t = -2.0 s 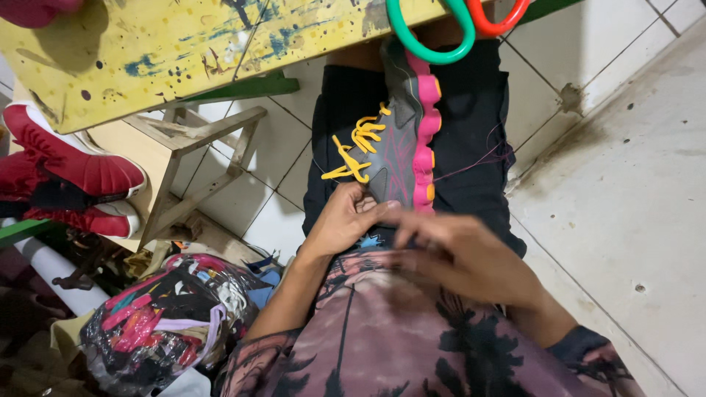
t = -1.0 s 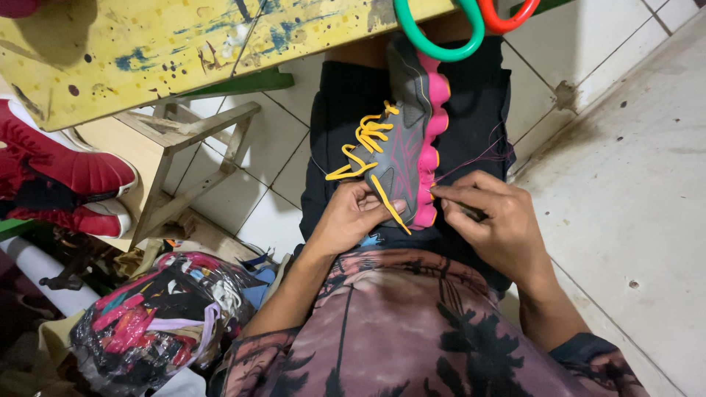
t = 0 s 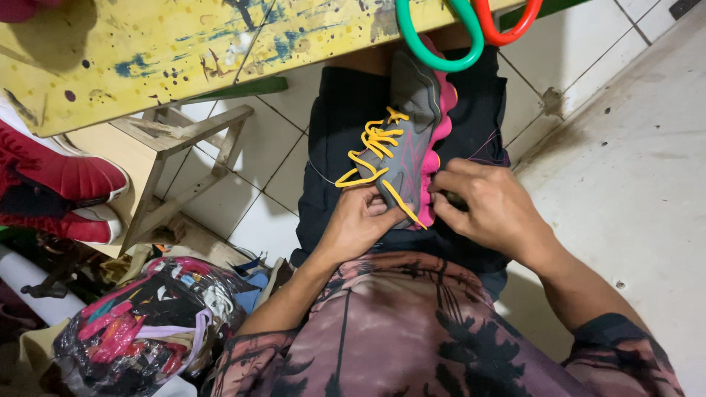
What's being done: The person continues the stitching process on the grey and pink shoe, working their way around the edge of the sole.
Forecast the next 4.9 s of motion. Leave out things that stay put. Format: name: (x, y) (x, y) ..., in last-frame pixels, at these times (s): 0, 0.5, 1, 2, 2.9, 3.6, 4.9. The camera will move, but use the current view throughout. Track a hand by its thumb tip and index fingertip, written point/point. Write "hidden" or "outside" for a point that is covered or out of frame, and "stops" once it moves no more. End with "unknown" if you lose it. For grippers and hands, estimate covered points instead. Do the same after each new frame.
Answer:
dark-handled stitching awl: (452, 198) (439, 198) hidden hidden (494, 195) (496, 209) hidden
left hand: (416, 211)/(414, 196) (414, 210)/(414, 193) (397, 209)/(393, 199) (390, 201)/(402, 204) (387, 196)/(399, 204) (378, 193)/(388, 203) (385, 194)/(377, 208)
right hand: (432, 198)/(435, 198) (422, 196)/(432, 199) (440, 201)/(444, 199) (440, 195)/(444, 198) (493, 182)/(486, 184) (477, 228)/(471, 168) unknown

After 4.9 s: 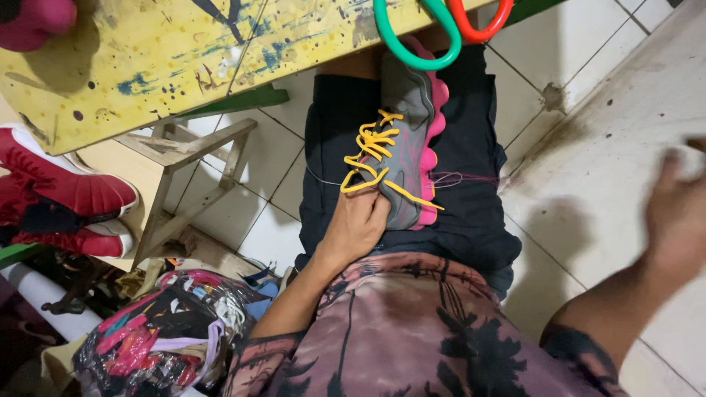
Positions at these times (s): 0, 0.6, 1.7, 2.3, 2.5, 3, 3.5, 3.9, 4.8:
dark-handled stitching awl: hidden hidden hidden hidden hidden (517, 182) (499, 182) (485, 181) (459, 201)
pink thread: hidden (475, 177) (474, 177) (474, 177) (474, 177) (463, 186) (469, 179) hidden hidden
left hand: (379, 195)/(372, 209) (376, 195)/(369, 207) (384, 201)/(379, 213) (384, 196)/(376, 204) (387, 195)/(375, 206) (411, 221)/(401, 193) (398, 216)/(401, 202) (403, 213)/(402, 198) (410, 207)/(406, 191)

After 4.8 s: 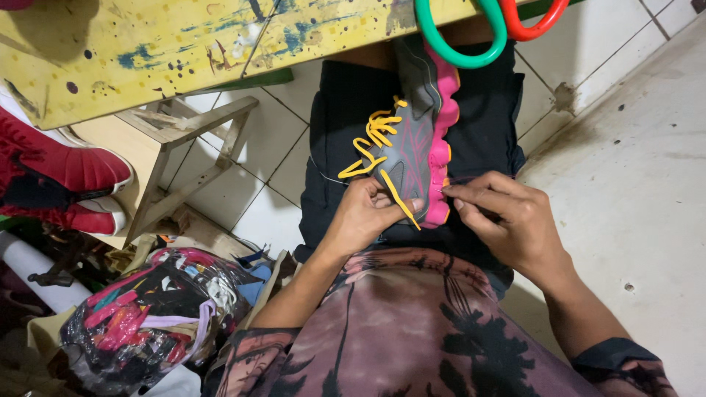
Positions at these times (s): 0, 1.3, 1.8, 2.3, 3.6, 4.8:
dark-handled stitching awl: (480, 207) (468, 199) (454, 196) hidden hidden (488, 216)
left hand: (425, 208)/(421, 191) (429, 206)/(430, 193) (426, 207)/(417, 204) (392, 208)/(393, 209) (404, 201)/(395, 217) (387, 197)/(397, 203)
right hand: (452, 198)/(443, 192) (454, 206)/(444, 193) (437, 197)/(445, 195) (441, 201)/(445, 195) (456, 203)/(461, 198) (461, 206)/(449, 201)

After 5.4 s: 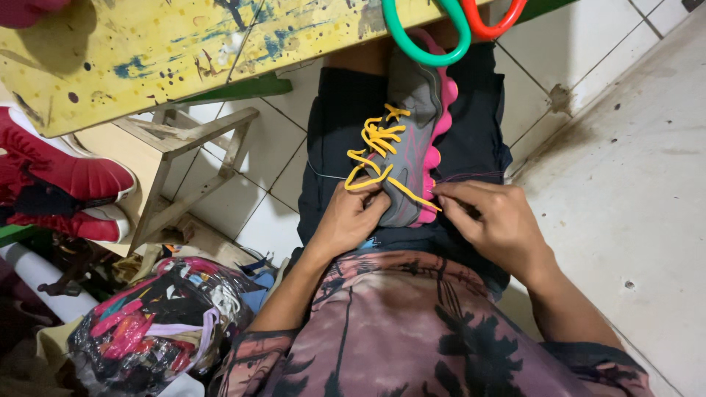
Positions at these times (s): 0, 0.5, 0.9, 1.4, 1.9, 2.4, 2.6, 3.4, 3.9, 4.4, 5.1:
dark-handled stitching awl: (466, 207) hidden hidden hidden hidden hidden hidden hidden hidden (483, 189) (465, 201)
left hand: (383, 192)/(385, 207) (376, 193)/(390, 200) (385, 199)/(376, 209) (369, 210)/(372, 211) (387, 196)/(388, 206) (386, 189)/(382, 201) (390, 191)/(386, 207) (391, 198)/(392, 206) (401, 194)/(408, 189) (399, 193)/(402, 195) (385, 192)/(387, 202)
right hand: (443, 198)/(434, 195) (421, 198)/(433, 202) (428, 200)/(433, 195) (434, 196)/(433, 196) (439, 199)/(442, 196) (436, 194)/(440, 194) (436, 194)/(440, 196) (433, 198)/(439, 199) (438, 194)/(434, 190) (485, 190)/(477, 184) (471, 195)/(463, 205)

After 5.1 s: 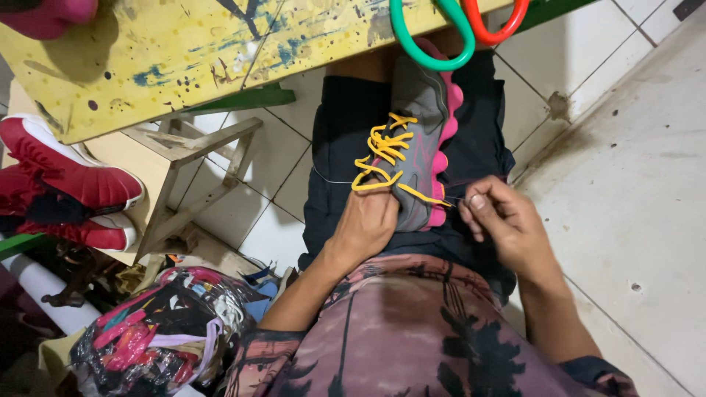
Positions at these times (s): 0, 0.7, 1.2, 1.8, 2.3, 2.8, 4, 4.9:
grey and pink shoe with yellow laces: (417, 141) (410, 140) (411, 138) (414, 136) (411, 134) (416, 135) (415, 137) (353, 159)
pink thread: (469, 183) (446, 182) (519, 186) (495, 184) (476, 182) stops
thin white thread: (329, 181) (324, 182) (324, 179) (328, 173) (344, 195) (331, 174) (329, 175) (289, 207)
left hand: (391, 195)/(392, 205) (383, 175)/(389, 197) (383, 176)/(390, 197) (377, 188)/(368, 207) (298, 189)/(298, 218) (393, 193)/(386, 200) (393, 197)/(378, 209) (327, 239)/(317, 215)
right hand: (475, 196)/(467, 206) (454, 190)/(447, 183) (704, 215)/(682, 215) (426, 223)/(455, 162) (419, 211)/(445, 217) (427, 215)/(445, 191) (424, 218)/(442, 212) outside

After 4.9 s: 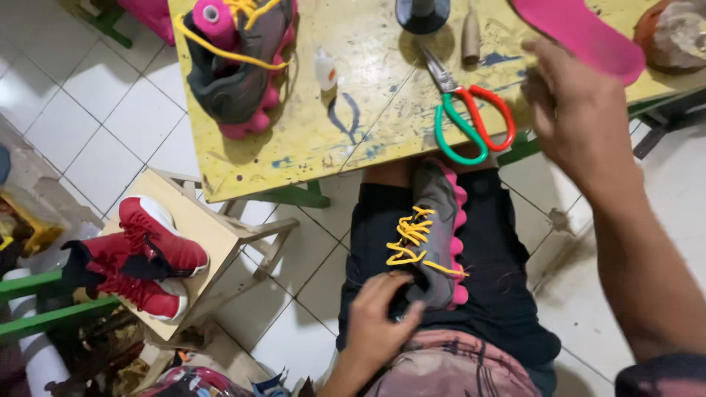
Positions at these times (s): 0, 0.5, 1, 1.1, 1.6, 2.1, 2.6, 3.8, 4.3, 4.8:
grey and pink shoe with yellow laces: (437, 234) (433, 247) (433, 242) (434, 239) (441, 238) (444, 233) (456, 225) stops
wooden-handled stitching awl: (471, 36) (471, 36) (473, 154) (473, 171) (474, 240) (472, 239) (516, 246) (513, 258) (513, 259) (497, 257)
thin white thread: (371, 278) (355, 291) hidden hidden hidden (405, 274) (382, 273) stops
left hand: (416, 296)/(408, 276) (438, 289)/(424, 303) (421, 259)/(402, 227) (426, 257)/(405, 229) (413, 237)/(420, 241) (371, 239)/(389, 237) (465, 271)/(456, 256) (464, 280)/(462, 264) stops
right hand: (531, 79)/(529, 39) (514, 46)/(531, 29) (475, 74)/(495, 76) (475, 83)/(491, 83) (473, 259)/(470, 246) (447, 273)/(459, 239) (499, 261)/(495, 256) (492, 266)/(480, 257) (496, 266)/(482, 260) (484, 268)/(488, 271)

